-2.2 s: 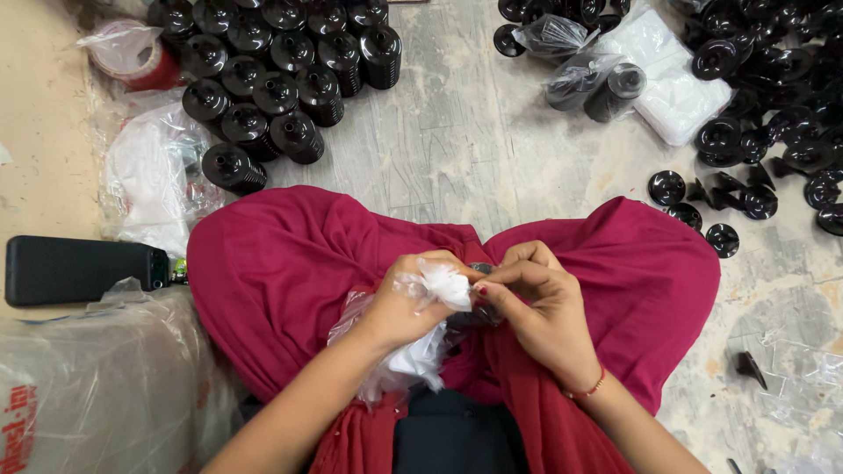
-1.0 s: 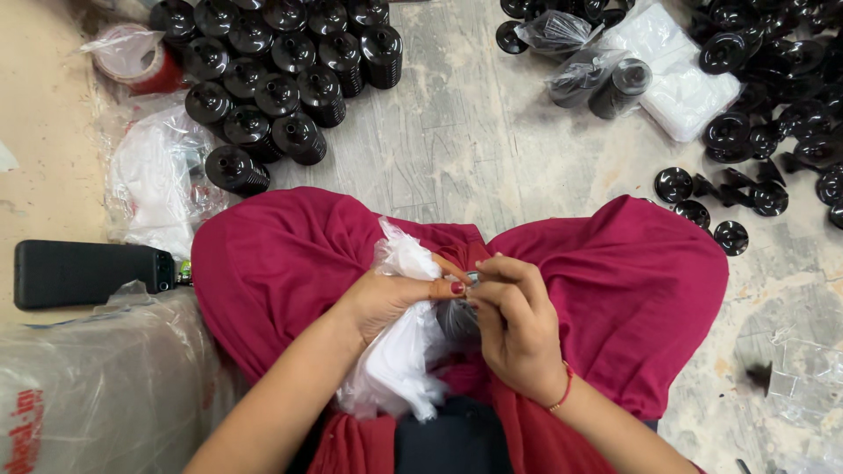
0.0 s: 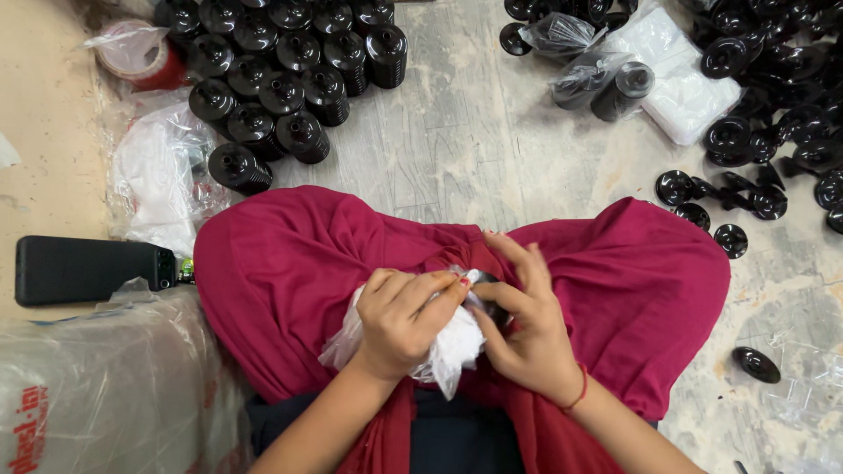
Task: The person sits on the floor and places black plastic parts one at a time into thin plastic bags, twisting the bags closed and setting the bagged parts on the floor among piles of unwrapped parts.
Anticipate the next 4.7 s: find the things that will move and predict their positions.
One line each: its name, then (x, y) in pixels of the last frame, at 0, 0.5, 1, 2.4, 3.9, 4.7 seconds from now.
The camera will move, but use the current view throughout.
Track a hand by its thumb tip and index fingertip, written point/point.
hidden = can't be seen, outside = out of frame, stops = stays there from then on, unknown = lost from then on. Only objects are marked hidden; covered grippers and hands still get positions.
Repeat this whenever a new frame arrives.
bundle of thin plastic bags: (415, 336) (407, 336) (399, 332) (395, 339) (387, 332) (414, 267)
bagged stack of black plastic discs: (479, 300) (478, 295) (463, 324) (457, 325) (452, 269) (620, 165)
left hand: (460, 297)/(465, 282) (459, 298)/(460, 287) (452, 285)/(460, 293) (444, 302)/(440, 285) (434, 301)/(439, 289) (353, 180)/(379, 168)
right hand: (475, 312)/(473, 292) (512, 279)/(513, 286) (484, 286)/(482, 284) (477, 303)/(475, 297) (487, 278)/(483, 278) (444, 307)/(430, 290)

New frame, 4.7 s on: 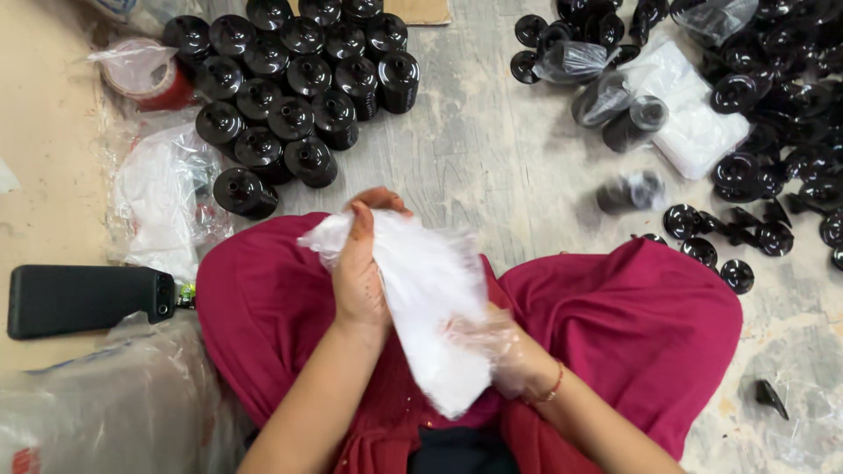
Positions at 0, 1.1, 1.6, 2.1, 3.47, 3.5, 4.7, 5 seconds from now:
bundle of thin plastic bags: (419, 296) (421, 283) (447, 275) (446, 264) (413, 310) (414, 310) (407, 338) (404, 343)
stack of black plastic discs: (398, 80) (398, 80) (398, 80) (451, 160) (468, 210) stops
left hand: (361, 210)/(387, 197) (434, 237)/(424, 211) (423, 206)/(424, 199) (413, 191)/(416, 189) (426, 232)/(426, 214) (425, 232)/(425, 213) (424, 256)/(429, 255) (406, 267)/(408, 260)
right hand: (447, 336)/(432, 316) (421, 289)/(423, 239) (412, 117)/(422, 54) (455, 182)/(458, 142) (503, 234)/(498, 226) (503, 235)/(499, 229) (505, 242)/(496, 257) (532, 240)/(524, 251)

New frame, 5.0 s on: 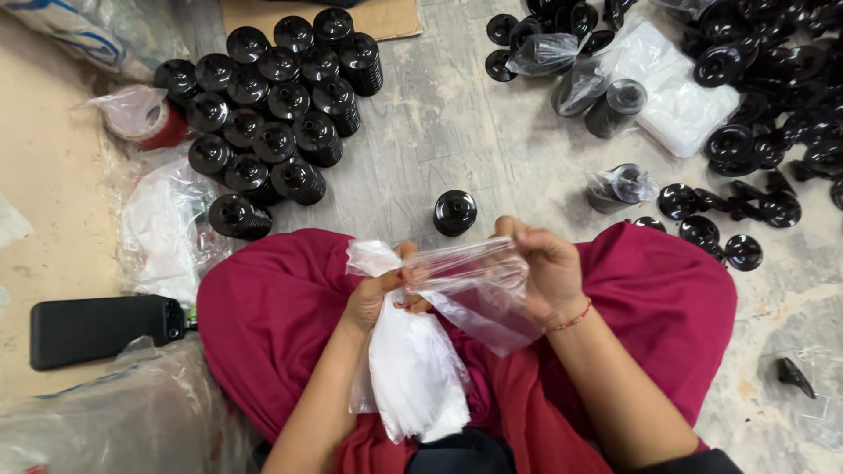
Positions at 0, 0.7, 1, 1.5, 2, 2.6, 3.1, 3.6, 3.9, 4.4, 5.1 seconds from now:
bundle of thin plastic bags: (408, 349) (441, 277) (445, 273) (359, 284) (374, 320) (360, 307) (363, 313) (365, 306) (367, 304) (382, 320) (407, 327)
stack of black plastic discs: (454, 212) (454, 212) (454, 218) (461, 300) (467, 290) (488, 313) (481, 311) (482, 311) (482, 308) (545, 427) (470, 325)
clear plastic bag: (481, 287) (480, 221) (467, 217) (479, 306) (477, 277) (482, 286) (487, 283) (496, 278) (487, 275) (542, 366) (474, 296)
left hand: (404, 273)/(406, 266) (437, 206)/(432, 211) (437, 216)/(430, 221) (428, 307)/(447, 294) (448, 308)/(457, 262) (403, 283)/(398, 263) (447, 303)/(454, 276) (452, 296)/(459, 276) (450, 295)/(456, 273) (450, 266)/(462, 252) (458, 269)/(473, 271)
right hand: (523, 235)/(516, 247) (481, 196)/(480, 192) (481, 201)/(477, 188) (518, 306)/(503, 303) (508, 291)/(503, 273) (519, 280)/(511, 275) (516, 282)/(497, 271) (537, 259)/(532, 233) (513, 268)/(500, 256) (548, 273)/(545, 284) (495, 269)/(496, 264)

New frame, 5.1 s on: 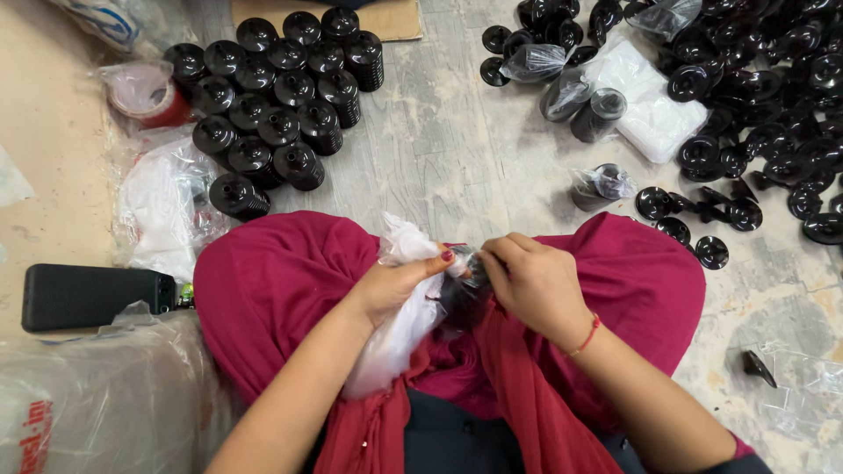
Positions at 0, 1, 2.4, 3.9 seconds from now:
bundle of thin plastic bags: (398, 313) (393, 342) (375, 337) (376, 337)
stack of black plastic discs: (464, 292) (470, 306) (477, 321) (479, 330)
clear plastic bag: (464, 284) (470, 304) (472, 315) (475, 324)
left hand: (449, 258)/(463, 261) (451, 310)/(463, 295) (446, 309)/(451, 297) (455, 322)/(458, 320)
right hand: (485, 258)/(486, 254) (490, 294)/(479, 282) (463, 325)/(467, 272) (502, 293)/(491, 277)

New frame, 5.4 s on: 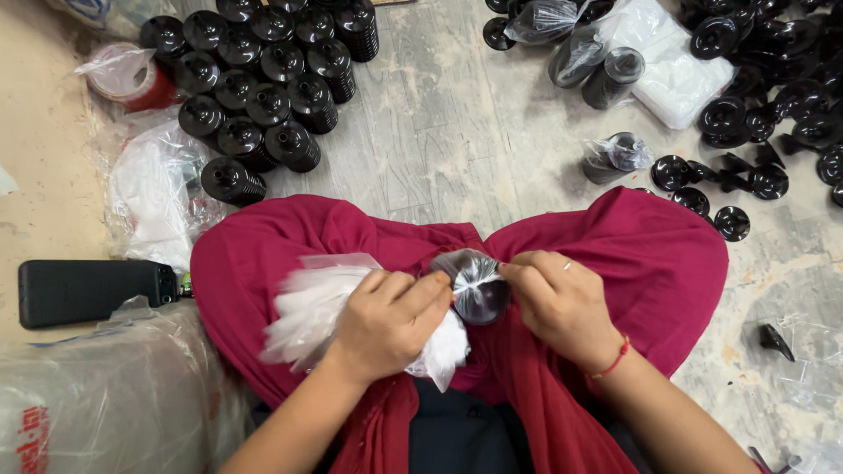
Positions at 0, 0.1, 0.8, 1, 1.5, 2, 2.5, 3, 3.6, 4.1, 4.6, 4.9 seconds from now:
bundle of thin plastic bags: (362, 320) (359, 321) (373, 342) (373, 347) (375, 349) (377, 349) (367, 348) (367, 341) (365, 315) (401, 305) (418, 260) (426, 263)
stack of black plastic discs: (474, 287) (472, 288) (458, 308) (457, 312) (454, 320) (457, 331) (458, 321) (464, 331) (441, 265) (480, 49) stops
clear plastic bag: (474, 284) (472, 285) (459, 308) (457, 310) (454, 318) (455, 328) (455, 317) (461, 326) (438, 258) (484, 51) stops
left hand: (439, 300)/(443, 289) (439, 315)/(446, 302) (449, 311)/(456, 294) (446, 316)/(449, 302) (440, 315)/(448, 306) (434, 319)/(436, 306) (439, 319)/(434, 288) (436, 310)/(438, 300) (439, 294)/(438, 276) (439, 241)/(435, 224) (420, 220)/(407, 192) (400, 207)/(399, 193)
right hand: (516, 277)/(505, 267) (509, 277)/(496, 265) (477, 307)/(471, 308) (470, 301)/(457, 295) (471, 305)/(463, 293) (453, 336)/(457, 305) (438, 334)/(440, 288) (459, 306)/(454, 300) (514, 241)/(528, 179) (477, 286)/(518, 160) (447, 293)/(433, 291) (436, 202)/(437, 176)

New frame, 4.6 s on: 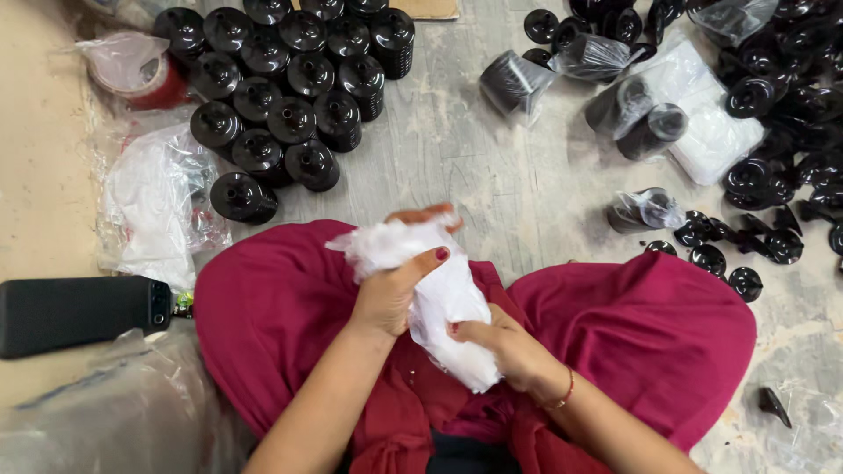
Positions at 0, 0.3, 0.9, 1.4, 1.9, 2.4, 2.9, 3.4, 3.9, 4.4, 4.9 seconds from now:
bundle of thin plastic bags: (428, 292) (430, 287) (454, 285) (438, 269) (437, 307) (430, 312) (428, 323) (421, 336) (434, 318) (442, 276) (365, 301)
stack of black plastic discs: (362, 86) (362, 86) (385, 102) (475, 224) (475, 226) (475, 226) (475, 226) (475, 226) (475, 226) (472, 235) (516, 314)
clear plastic bag: hidden hidden hidden hidden (464, 269) (476, 281) (481, 292) (499, 320) (488, 292) (472, 247) (494, 297)
left hand: (436, 253)/(425, 222) (409, 226)/(409, 212) (449, 212)/(456, 214) (426, 192)/(438, 194) (446, 223)/(453, 219) (447, 235)/(451, 215) (431, 233)/(432, 225) (441, 245)/(445, 246) (449, 236)/(442, 239) (447, 214)/(437, 215) (429, 317)/(443, 299)
right hand: (455, 328)/(438, 321) (451, 231)/(453, 203) (395, 129)/(374, 89) (490, 247)/(473, 212) (493, 232)/(493, 228) (502, 238)/(493, 231) (511, 230)/(507, 228) (525, 227)/(516, 244) (490, 232)/(506, 234) (480, 205)/(476, 210) (533, 316)/(522, 306)

